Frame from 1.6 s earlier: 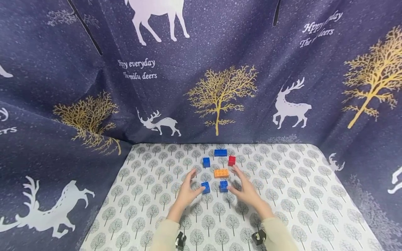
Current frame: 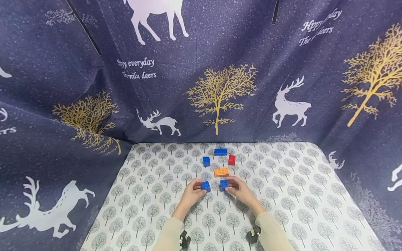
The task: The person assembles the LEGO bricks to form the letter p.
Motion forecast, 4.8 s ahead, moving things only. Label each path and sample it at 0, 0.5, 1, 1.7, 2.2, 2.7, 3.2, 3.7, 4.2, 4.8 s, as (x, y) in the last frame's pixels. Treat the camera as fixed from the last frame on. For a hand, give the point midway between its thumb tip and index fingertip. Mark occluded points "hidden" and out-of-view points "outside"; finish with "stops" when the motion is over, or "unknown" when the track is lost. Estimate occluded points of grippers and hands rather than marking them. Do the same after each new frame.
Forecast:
small blue square brick: (206, 186) (206, 185) (205, 186) (207, 184) (213, 183) (218, 184) (220, 186) stops
small blue square brick: (224, 185) (223, 186) (223, 189) (222, 191) stops
left hand: (204, 187) (204, 187) (203, 187) (204, 185) (210, 184) (216, 185) stops

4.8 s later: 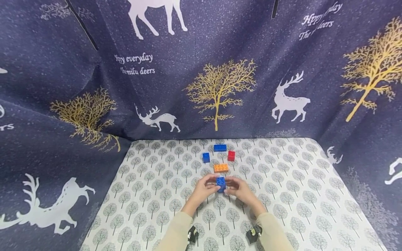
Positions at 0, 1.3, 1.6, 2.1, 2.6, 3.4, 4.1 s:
right hand: (223, 185) (224, 187) (224, 187) (224, 188) (229, 176) (221, 166) (220, 170)

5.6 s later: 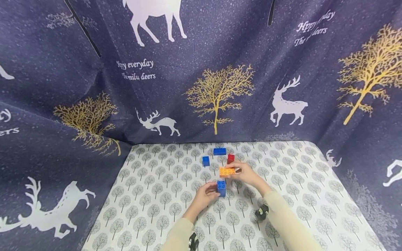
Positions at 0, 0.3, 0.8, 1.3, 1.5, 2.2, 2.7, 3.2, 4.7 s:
long orange brick: (227, 172) (228, 175) (227, 181) stops
right hand: (227, 173) (227, 177) (225, 181) stops

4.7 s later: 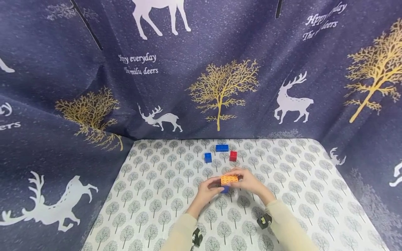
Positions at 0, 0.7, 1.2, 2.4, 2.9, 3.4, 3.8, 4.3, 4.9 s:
right hand: (226, 181) (225, 181) (226, 179) (216, 158) (212, 157) (209, 158) (210, 158) (212, 156) (216, 155)

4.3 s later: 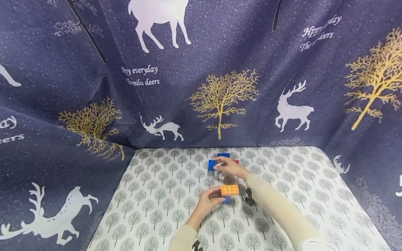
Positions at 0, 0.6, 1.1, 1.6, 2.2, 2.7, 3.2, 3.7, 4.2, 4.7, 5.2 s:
small blue square brick: (212, 165) (216, 164) (221, 166) (223, 177) (226, 185) stops
right hand: (213, 164) (217, 163) (223, 165) (225, 176) (228, 185) (228, 186) (226, 186) (227, 186) (228, 187) (232, 180) (240, 161)

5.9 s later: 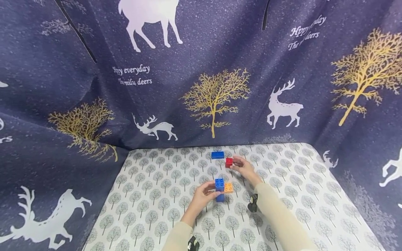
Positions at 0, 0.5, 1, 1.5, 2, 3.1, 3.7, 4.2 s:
small red square brick: (229, 162) (229, 163) (230, 163) (232, 163) (233, 166) (232, 182) stops
right hand: (232, 162) (230, 162) (232, 161) (233, 160) (235, 165) (235, 181) stops

